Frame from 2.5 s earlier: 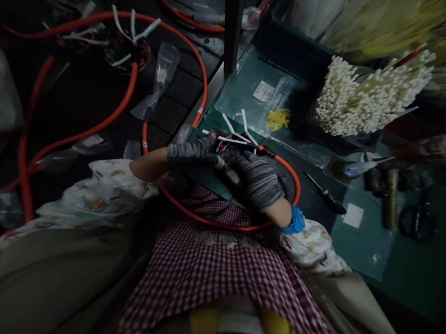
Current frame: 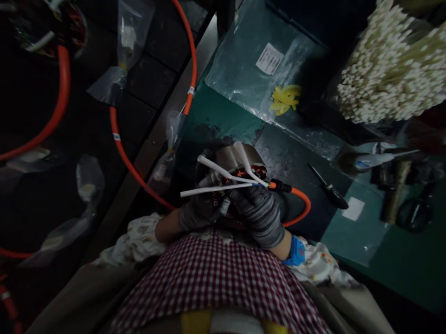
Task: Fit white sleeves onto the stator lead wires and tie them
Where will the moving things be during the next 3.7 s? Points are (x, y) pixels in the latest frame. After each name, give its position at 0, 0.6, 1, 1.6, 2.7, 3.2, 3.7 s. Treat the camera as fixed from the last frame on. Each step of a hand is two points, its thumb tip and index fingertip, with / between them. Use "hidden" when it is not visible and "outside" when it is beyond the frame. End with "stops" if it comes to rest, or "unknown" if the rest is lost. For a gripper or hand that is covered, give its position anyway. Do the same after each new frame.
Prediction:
stator with white sleeves and orange cable: (236, 173) (246, 171) (247, 170) (252, 166) (245, 168) (238, 166) (237, 168)
left hand: (228, 201)/(224, 174) (237, 197)/(243, 169) (240, 199)/(247, 170) (251, 189)/(253, 155) (243, 185)/(247, 160) (232, 186)/(240, 164) (237, 184)/(244, 164)
right hand: (230, 192)/(226, 194) (242, 187)/(252, 169) unknown

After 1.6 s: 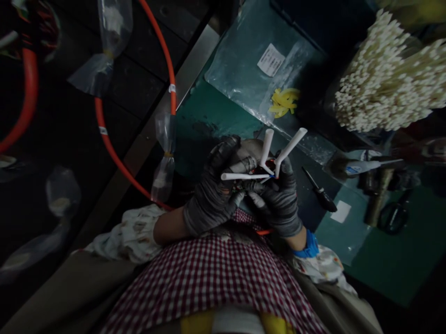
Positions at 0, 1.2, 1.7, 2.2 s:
stator with white sleeves and orange cable: (249, 167) (242, 168) (235, 167) (234, 169)
left hand: (247, 190)/(252, 157) (239, 186)/(246, 161) (228, 186)/(238, 165) (233, 185)/(242, 166)
right hand: (249, 184)/(272, 154) (240, 188)/(244, 170) (285, 195)/(282, 188) (349, 162)/(358, 166)

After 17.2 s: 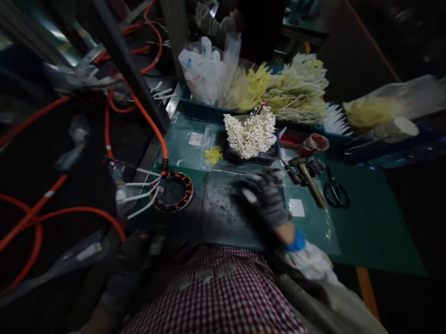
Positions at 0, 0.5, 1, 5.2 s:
stator with white sleeves, orange cable and green board: (174, 191) (184, 190) (193, 189) (189, 183)
black-handled screwdriver: (240, 178) (248, 203) (213, 201) hidden
right hand: (242, 190)/(242, 178) (250, 207)/(243, 197) (215, 206)/(209, 200) (179, 155)/(177, 147)

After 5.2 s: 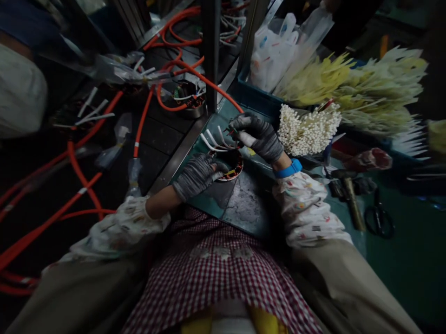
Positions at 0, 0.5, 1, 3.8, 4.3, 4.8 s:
stator with white sleeves, orange cable and green board: (227, 164) (228, 163) (225, 166) (236, 175) (239, 177) (243, 174)
left hand: (219, 171)/(222, 170) (220, 171)/(221, 172) (220, 178)/(228, 176) (233, 195)/(239, 169) (234, 194)/(241, 164) (240, 186)/(243, 165)
right hand: (232, 134)/(231, 127) (246, 128)/(248, 126) (243, 142)/(235, 147) unknown

